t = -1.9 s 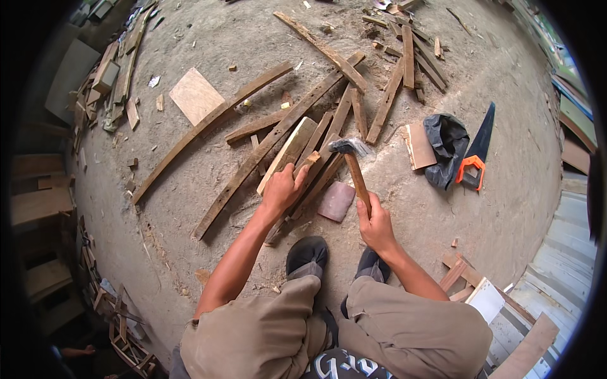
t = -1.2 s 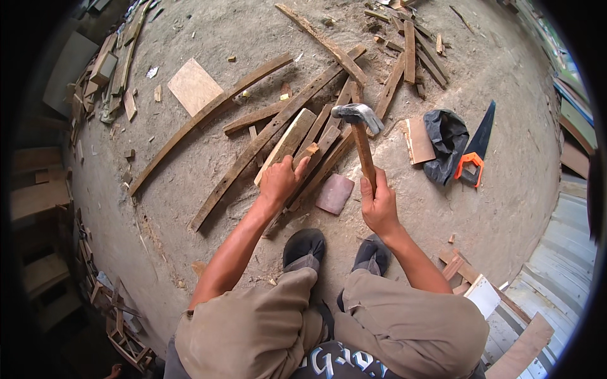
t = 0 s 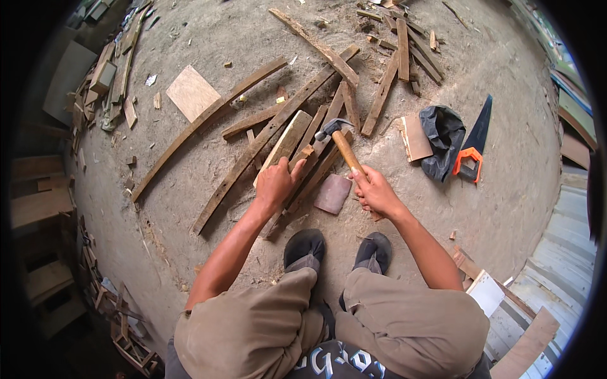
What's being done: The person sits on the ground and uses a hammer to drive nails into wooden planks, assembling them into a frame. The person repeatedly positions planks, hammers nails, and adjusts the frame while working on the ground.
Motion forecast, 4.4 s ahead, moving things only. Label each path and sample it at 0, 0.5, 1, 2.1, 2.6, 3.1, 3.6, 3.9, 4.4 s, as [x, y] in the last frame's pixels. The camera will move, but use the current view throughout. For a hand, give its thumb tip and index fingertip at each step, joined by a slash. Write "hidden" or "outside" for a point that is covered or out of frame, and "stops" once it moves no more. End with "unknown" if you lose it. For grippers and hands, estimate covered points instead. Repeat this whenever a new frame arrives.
claw hammer with wooden handle: [349, 157] [376, 144] [333, 198] [342, 212] [332, 209] [329, 212] [351, 187] [346, 194] [358, 192]
short wooden piece with broken end: [298, 159] [293, 158] [294, 163] [304, 176] [299, 169] [300, 172] [296, 141] [304, 148] [336, 180]
left hand: [303, 163]/[284, 170] [294, 155]/[286, 170] [285, 152]/[293, 167] [302, 173]/[298, 187] [294, 164]/[299, 171] [294, 169]/[297, 173] [313, 147]/[306, 144] [322, 159]/[314, 151] [343, 190]/[335, 174]
right hand: [357, 169]/[355, 177] [378, 156]/[368, 165] [354, 213]/[352, 227] [357, 230]/[359, 239] [349, 233]/[346, 238] [343, 235]/[340, 239] [357, 211]/[361, 202] [353, 218]/[356, 204] [359, 213]/[366, 200]

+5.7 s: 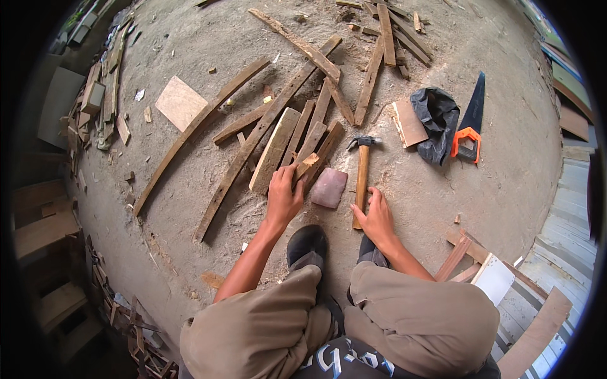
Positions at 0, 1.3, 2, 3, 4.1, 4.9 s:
claw hammer with wooden handle: [362, 178] [360, 154] [358, 158] [329, 210] [351, 181] [359, 186]
short wooden piece with broken end: [303, 169] [293, 162] [292, 160] [299, 171] hidden hidden
straight dark wooden slat: [296, 168] [296, 168] [296, 168] [296, 168] [296, 168] [272, 174]
left hand: [303, 179]/[297, 165] [292, 169]/[288, 156] [292, 169]/[287, 156] [297, 167]/[300, 161] [185, 147]/[199, 142] [295, 181]/[285, 168]
right hand: [356, 206]/[372, 188] [365, 181]/[354, 190] [359, 186]/[356, 191] [353, 224]/[356, 236] [358, 206]/[359, 207] [358, 210]/[359, 210]

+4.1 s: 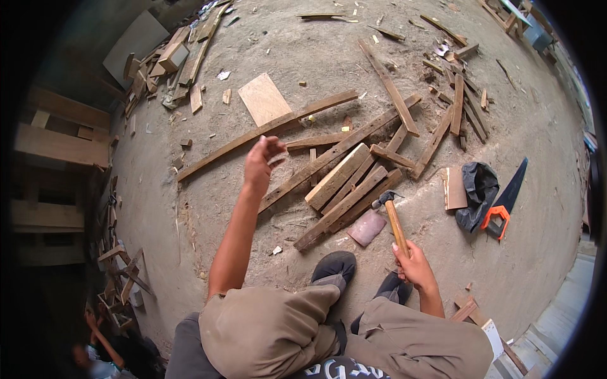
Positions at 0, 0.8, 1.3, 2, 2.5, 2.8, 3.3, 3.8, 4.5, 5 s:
claw hammer with wooden handle: [395, 224] [400, 229] [397, 219] [406, 209] [426, 208] [425, 207] [404, 207] [380, 248] [381, 249] [395, 228]
straight dark wooden slat: [342, 208] [350, 196] [333, 196] [341, 204] [378, 223] [374, 224] [355, 206] [357, 200] [354, 201] [338, 196]
left hand: [262, 141]/[275, 142] [345, 209]/[340, 194] [330, 180]/[342, 194] [343, 191]/[348, 206] [376, 223]/[378, 230] [370, 224]/[371, 232] [347, 190]/[357, 207] [350, 199]/[339, 204] [348, 200]/[339, 207] [343, 187]/[338, 197]
right hand: [394, 246]/[394, 249] [393, 250]/[393, 251] [400, 247]/[391, 249] [399, 243]/[395, 234] [389, 223]/[400, 223] [389, 225]/[399, 225] [401, 230]/[399, 223] [394, 263]/[381, 253] [396, 263]/[383, 253] [406, 250]/[397, 237]

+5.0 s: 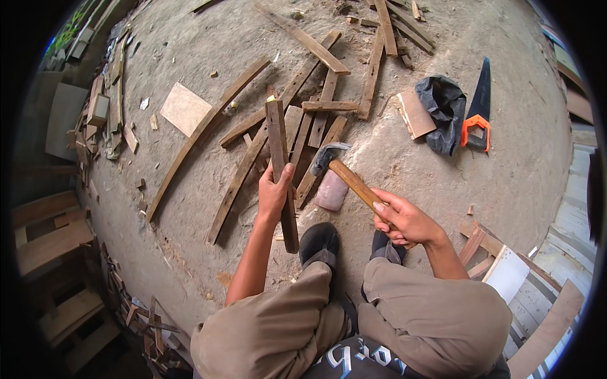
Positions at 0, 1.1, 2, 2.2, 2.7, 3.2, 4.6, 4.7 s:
claw hammer with wooden handle: [357, 186] [365, 161] [363, 163] [362, 164] [346, 176] [354, 180] [388, 171] [388, 171]
straight dark wooden slat: [282, 174] [311, 185] [323, 192] [318, 191] [301, 187] [290, 187] [303, 188] [304, 188]
left hand: [287, 161]/[289, 172] [335, 189]/[323, 184] [313, 179]/[333, 193] [308, 178]/[329, 193] [290, 169]/[312, 184] [311, 192]/[302, 186] [317, 186]/[316, 189] [317, 186]/[316, 189]
right hand: [378, 206]/[366, 191] [360, 205]/[363, 190] [365, 197]/[380, 180] [360, 197]/[376, 179] [356, 208]/[362, 197] [375, 211]/[377, 193] [394, 141]/[393, 132] [395, 137]/[392, 129]

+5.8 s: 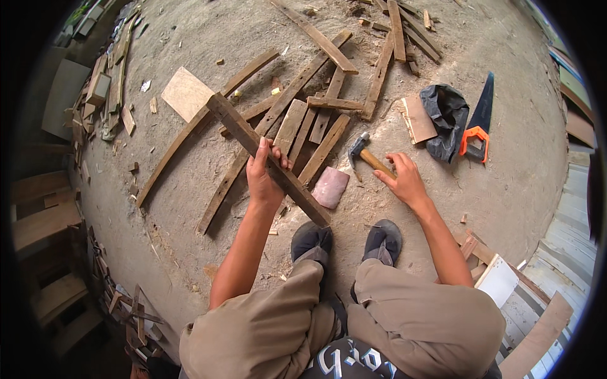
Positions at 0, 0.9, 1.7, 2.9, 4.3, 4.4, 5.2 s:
claw hammer with wooden handle: [381, 168] [385, 185] [387, 187] [374, 165] [398, 157] [372, 159] [410, 143]
straight dark wooden slat: [269, 159] [287, 169] [319, 156] [314, 145] [321, 144] stops
left hand: [261, 140]/[271, 143] [270, 155]/[290, 154] [327, 164]/[331, 146] [335, 152]/[315, 142] stops
right hand: [383, 169]/[391, 157] [368, 189]/[373, 189] [378, 201]/[380, 193] [372, 193]/[370, 174] [384, 184]/[374, 191] [381, 183]/[376, 196] [395, 181]/[381, 188]

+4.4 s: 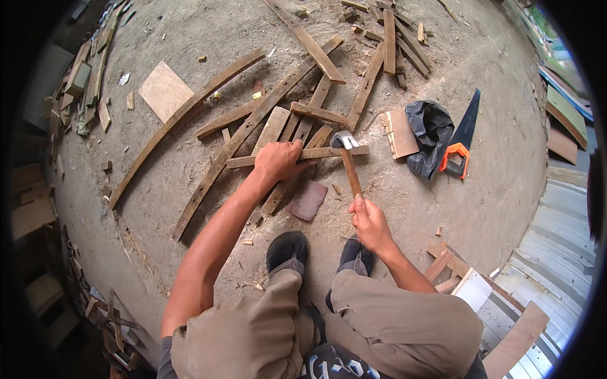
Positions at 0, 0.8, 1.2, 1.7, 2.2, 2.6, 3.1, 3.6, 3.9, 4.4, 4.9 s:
claw hammer with wooden handle: [351, 174] [393, 164] [396, 166] [385, 181] [363, 171] [407, 185] [402, 208] [387, 200] [408, 175] [409, 176] [401, 168]
right hand: [359, 199]/[353, 211] [376, 202]/[360, 207] [378, 202]/[362, 208] [366, 207]/[356, 212] [359, 200]/[353, 212] [386, 216]/[366, 216] [373, 226]/[363, 218] [367, 216]/[355, 219] [396, 221]/[367, 218] [397, 220]/[370, 221] [390, 208]/[367, 217]

